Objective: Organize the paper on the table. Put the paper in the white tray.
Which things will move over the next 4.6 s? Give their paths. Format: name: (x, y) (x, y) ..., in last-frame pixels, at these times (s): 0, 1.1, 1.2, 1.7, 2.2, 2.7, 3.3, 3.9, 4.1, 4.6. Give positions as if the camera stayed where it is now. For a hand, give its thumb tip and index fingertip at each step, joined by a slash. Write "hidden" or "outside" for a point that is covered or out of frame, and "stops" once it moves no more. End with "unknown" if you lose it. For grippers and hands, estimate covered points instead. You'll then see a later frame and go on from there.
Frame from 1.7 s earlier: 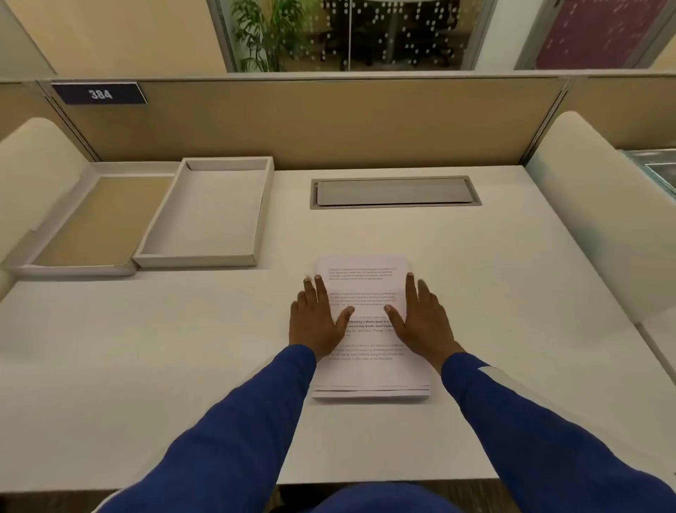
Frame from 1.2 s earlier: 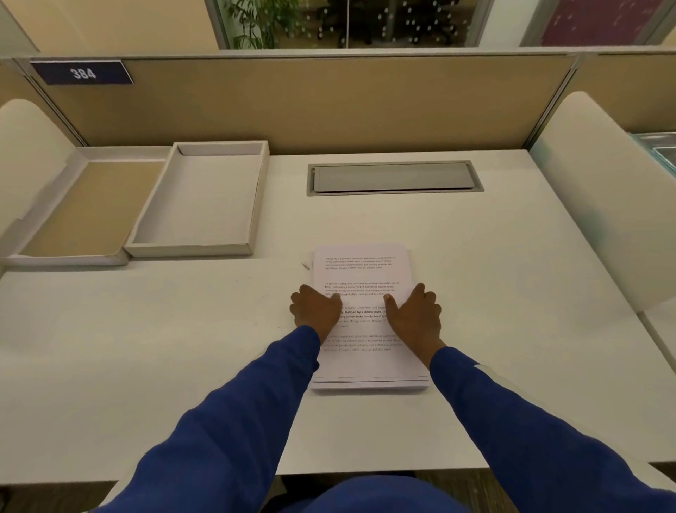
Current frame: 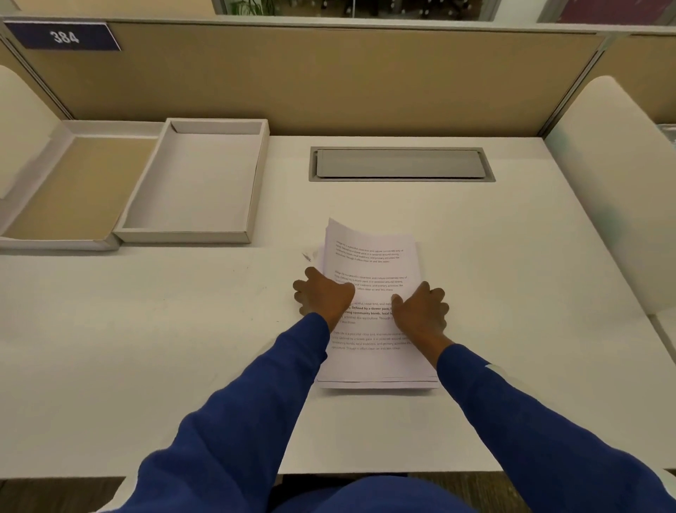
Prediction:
stack of printed white paper: (374, 307) (375, 307) (379, 305) (371, 295) (381, 231) (375, 253) (379, 252) (379, 247) (376, 247) (383, 242)
left hand: (348, 287)/(320, 279) (343, 292)/(342, 277) (343, 291)/(345, 273) (332, 286)/(332, 258) (335, 239)/(331, 208) (338, 263)/(329, 229) (305, 172)/(339, 193) (317, 187)/(331, 189) (334, 247)/(328, 228) (336, 251)/(331, 229)
right hand: (396, 296)/(420, 292) (397, 295)/(420, 292) (397, 296)/(422, 290) (412, 266)/(400, 266) (414, 236)/(417, 219) (401, 259)/(416, 235) (475, 175)/(435, 184) (459, 189)/(440, 187) (414, 245)/(426, 222) (420, 249)/(429, 226)

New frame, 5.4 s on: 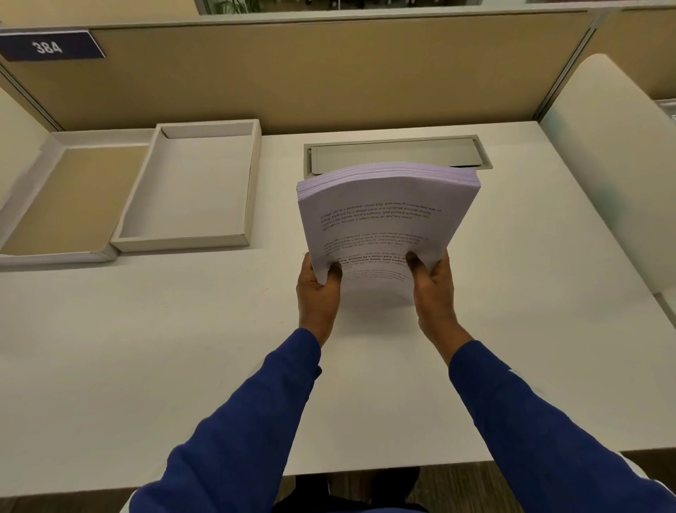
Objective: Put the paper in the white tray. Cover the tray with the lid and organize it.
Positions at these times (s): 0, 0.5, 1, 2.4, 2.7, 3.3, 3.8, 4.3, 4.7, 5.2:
stack of printed white paper: (381, 243) (363, 242) (330, 244) (203, 167) (192, 159) (198, 177) stops
left hand: (337, 262)/(331, 245) (323, 258)/(322, 248) (287, 255)/(289, 247) (159, 191)/(164, 189) (155, 179)/(155, 174) (163, 192)/(161, 188) (160, 197)/(159, 194) (147, 190)/(134, 179) (68, 233)/(30, 223) (38, 254)/(23, 261)
right hand: (410, 254)/(420, 236) (397, 246)/(401, 240) (370, 254)/(367, 247) (229, 180)/(236, 171) (211, 166)/(222, 162) (217, 186)/(230, 189) (223, 189)/(227, 192) (210, 183)/(230, 170) (212, 207)/(239, 179) (216, 216)/(245, 189)

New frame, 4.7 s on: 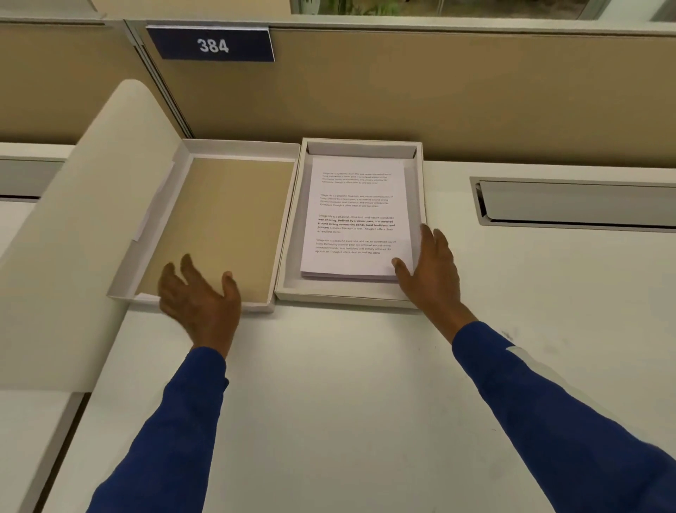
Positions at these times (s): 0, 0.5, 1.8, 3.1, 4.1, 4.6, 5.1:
white cardboard tray: (356, 220) (356, 220) (356, 220) (358, 288) (359, 288) hidden hidden
green and white box lid: (214, 224) (218, 224) (279, 162) (345, 261) (347, 262) (353, 265) (355, 267)
left hand: (225, 276)/(185, 262) (188, 298)/(169, 301) (279, 271)/(243, 244) (322, 379)/(334, 349) (336, 380)/(338, 352) (333, 382)/(350, 356) (306, 329)/(256, 308)
right hand: (393, 260)/(426, 227) (393, 270)/(428, 239) (415, 278)/(433, 243) (439, 338)/(443, 311) (420, 313)/(437, 303) (425, 326)/(448, 308) (424, 332)/(443, 315)

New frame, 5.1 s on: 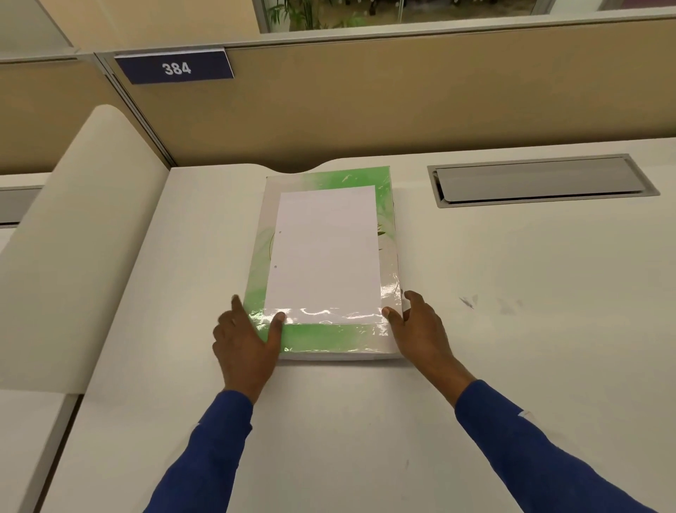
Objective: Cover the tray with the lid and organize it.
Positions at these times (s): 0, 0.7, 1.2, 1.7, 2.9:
green and white box lid: (325, 257) (327, 259) (327, 263) (327, 258) (316, 208)
left hand: (279, 314)/(233, 300) (309, 240)/(283, 212) (310, 229)/(284, 204) (303, 247)/(273, 222) (295, 259)/(268, 243)
right hand: (387, 306)/(406, 290) (358, 234)/(380, 204) (348, 211)/(372, 186) (360, 238)/(384, 207) (351, 257)/(375, 226)

